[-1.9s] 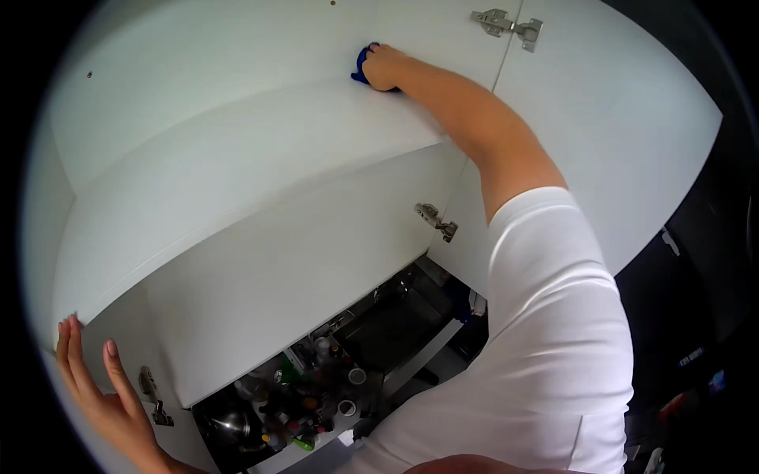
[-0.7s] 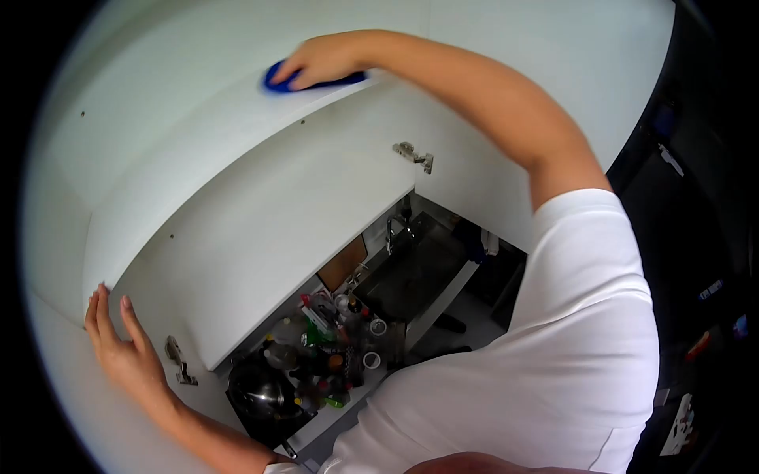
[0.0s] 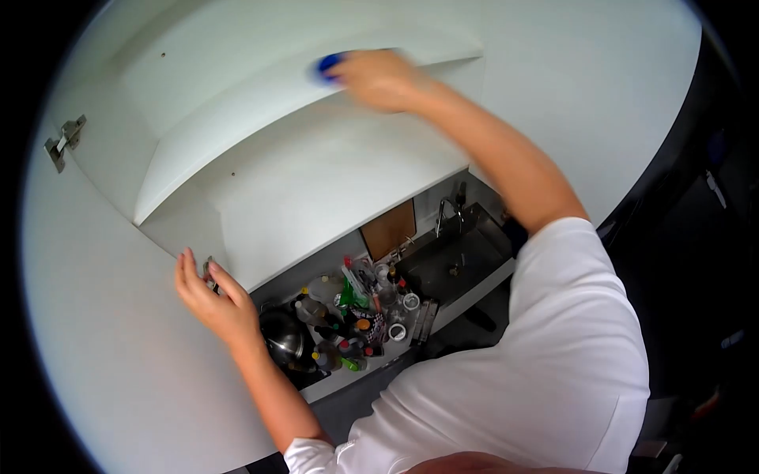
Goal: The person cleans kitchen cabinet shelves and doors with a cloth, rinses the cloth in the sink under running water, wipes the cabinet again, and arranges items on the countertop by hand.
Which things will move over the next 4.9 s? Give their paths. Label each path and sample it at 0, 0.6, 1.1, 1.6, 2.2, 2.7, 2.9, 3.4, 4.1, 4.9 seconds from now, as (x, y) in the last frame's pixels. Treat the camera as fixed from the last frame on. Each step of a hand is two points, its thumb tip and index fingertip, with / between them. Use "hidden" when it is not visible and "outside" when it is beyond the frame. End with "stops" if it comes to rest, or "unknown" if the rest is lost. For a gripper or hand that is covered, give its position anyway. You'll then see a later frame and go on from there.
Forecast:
blue cleaning cloth: (331, 68) (181, 156) (150, 228) hidden (42, 233) (130, 287) (73, 237) (120, 255) (238, 436) (177, 311)
left hand: (207, 268)/(186, 252) (241, 305)/(227, 295) unknown
right hand: (347, 82)/(337, 80) (145, 211)/(145, 208) (142, 176)/(137, 165) unknown

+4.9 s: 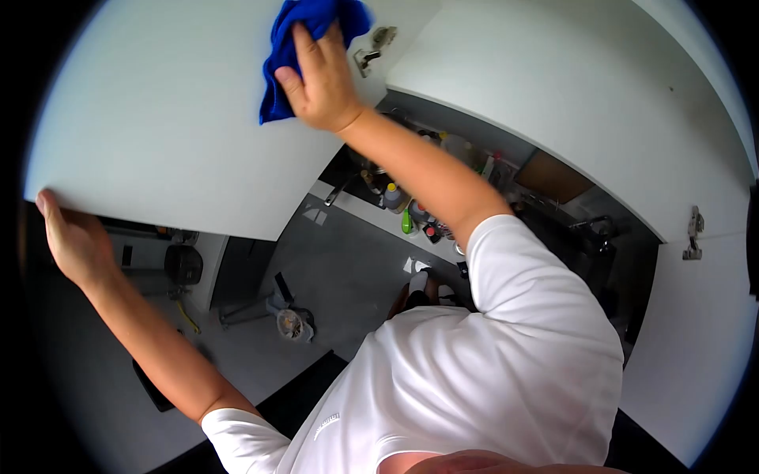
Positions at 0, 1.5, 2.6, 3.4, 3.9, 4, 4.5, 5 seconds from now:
blue cleaning cloth: (304, 47) (448, 54) (492, 93) (487, 100) (478, 101) (483, 100) (477, 99) (465, 91)
left hand: (44, 199)/(58, 167) (99, 256)/(99, 228) (410, 113)/(409, 88) (413, 141)/(410, 124) (417, 156)/(412, 139) (417, 156)/(412, 138) (431, 162)/(423, 144) (435, 165)/(425, 147)
right hand: (277, 79)/(291, 37) (424, 69)/(417, 54) (451, 109)/(442, 85) (452, 109)/(460, 96) (435, 104)/(446, 96) (443, 107)/(454, 99) (428, 102)/(441, 93) (422, 100)/(433, 89)

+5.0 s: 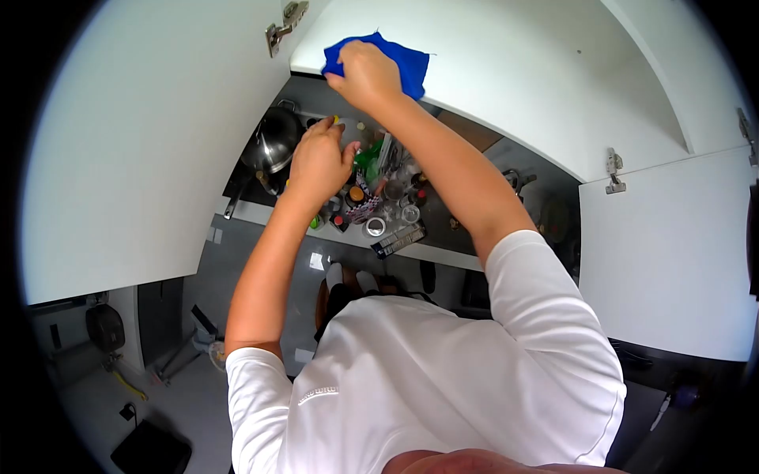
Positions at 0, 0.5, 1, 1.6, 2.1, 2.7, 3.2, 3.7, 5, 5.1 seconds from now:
blue cleaning cloth: (379, 63) (363, 47) (362, 32) (360, 25) (363, 35) outside (445, 25) (530, 66) (570, 141) (573, 143)
left hand: (352, 144)/(339, 126) (339, 149)/(326, 134) (355, 38)/(347, 21) (368, 48)/(349, 30) (363, 60)/(346, 40) (383, 8)/(377, 8) (420, 47)/(414, 50) (448, 70)/(417, 68) (437, 66)/(394, 50) (443, 66)/(399, 48)
right hand: (332, 76)/(345, 64) (316, 62)/(318, 50) (355, 29)/(349, 20) (362, 52)/(346, 30) (368, 64)/(349, 43) (372, 8)/outside (413, 28)/(423, 18) (514, 61)/(517, 51) (553, 139)/(568, 125) (555, 140)/(563, 129)

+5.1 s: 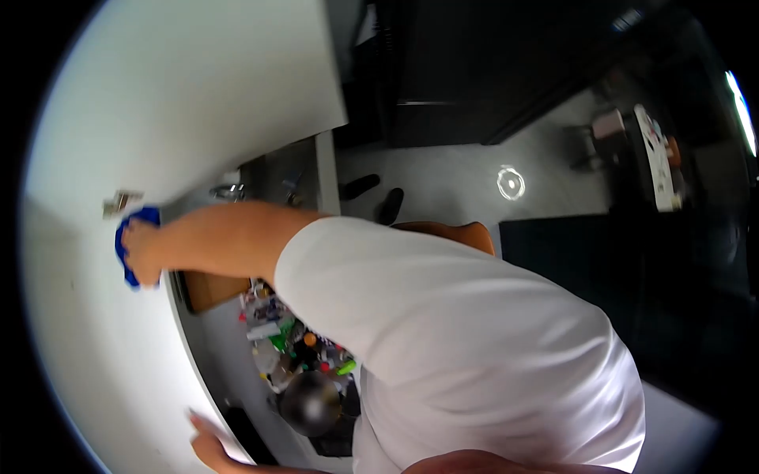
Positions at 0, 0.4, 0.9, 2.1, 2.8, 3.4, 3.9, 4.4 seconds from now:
blue cleaning cloth: (135, 243) (131, 248) (123, 246) (121, 340) (224, 470) (246, 469) (198, 407) (155, 289)
left hand: (191, 415)/(204, 434) (192, 419)/(208, 440) (201, 421)/(216, 439) (203, 443)/(209, 448) (275, 466)/(266, 470) (304, 446)/(296, 448) (288, 418)/(278, 417) (284, 403)/(272, 401)
right hand: (149, 280)/(133, 262) (134, 281)/(117, 256) (129, 272)/(115, 251) (133, 369)/(116, 348) outside outside (218, 414)/(211, 426) (176, 294)/(158, 308)

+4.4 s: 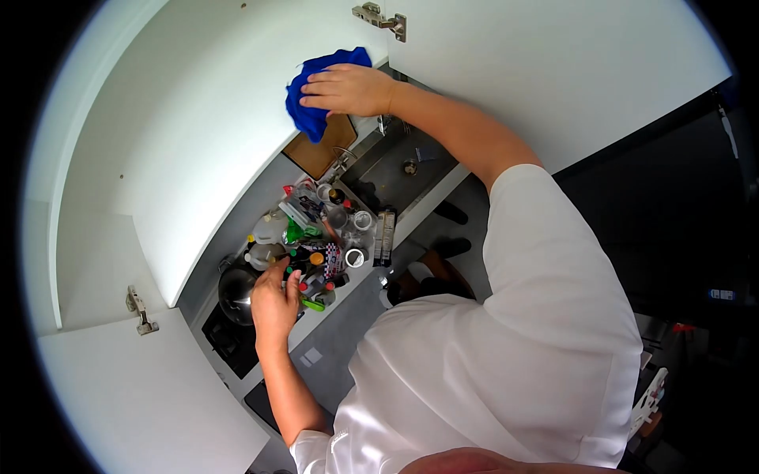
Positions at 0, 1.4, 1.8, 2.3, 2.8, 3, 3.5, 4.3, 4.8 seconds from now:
blue cleaning cloth: (323, 90) (267, 119) (208, 165) (166, 208) (155, 250) (171, 225) (162, 230) (153, 224) (199, 135)
left hand: (297, 272)/(287, 261) (300, 228)/(289, 213) (280, 290)/(269, 278) (257, 323)/(246, 312) (271, 332)/(262, 323) (271, 329)/(260, 319) (250, 342)/(240, 334) (158, 208)/(142, 216) (218, 121)/(193, 121)
right hand: (329, 113)/(306, 101) (261, 151)/(261, 123) (205, 200)/(203, 168) (167, 235)/(156, 212) (158, 279)/(146, 261) (172, 243)/(160, 234) (160, 256)/(151, 239) (238, 156)/(227, 153) (315, 122)/(305, 101)

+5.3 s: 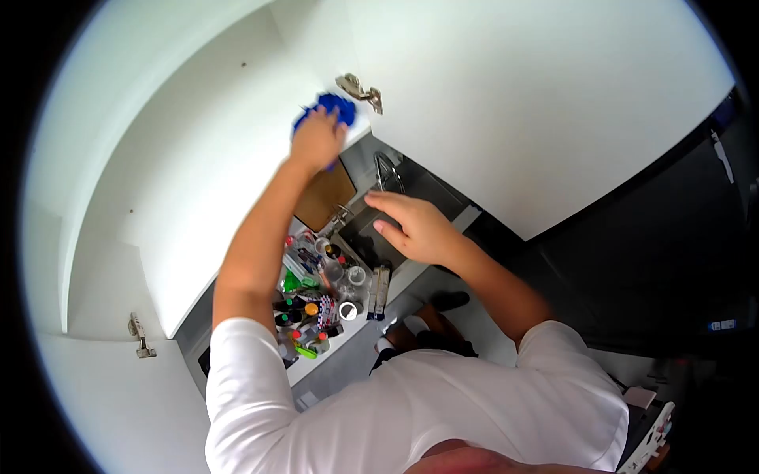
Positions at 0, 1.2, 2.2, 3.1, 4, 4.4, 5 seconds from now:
blue cleaning cloth: (326, 118) outside hidden hidden (489, 225) (512, 319) (388, 186)
left hand: (342, 125)/(334, 108) outside unknown
right hand: (380, 224)/(373, 201) (680, 131)/(722, 113) unknown

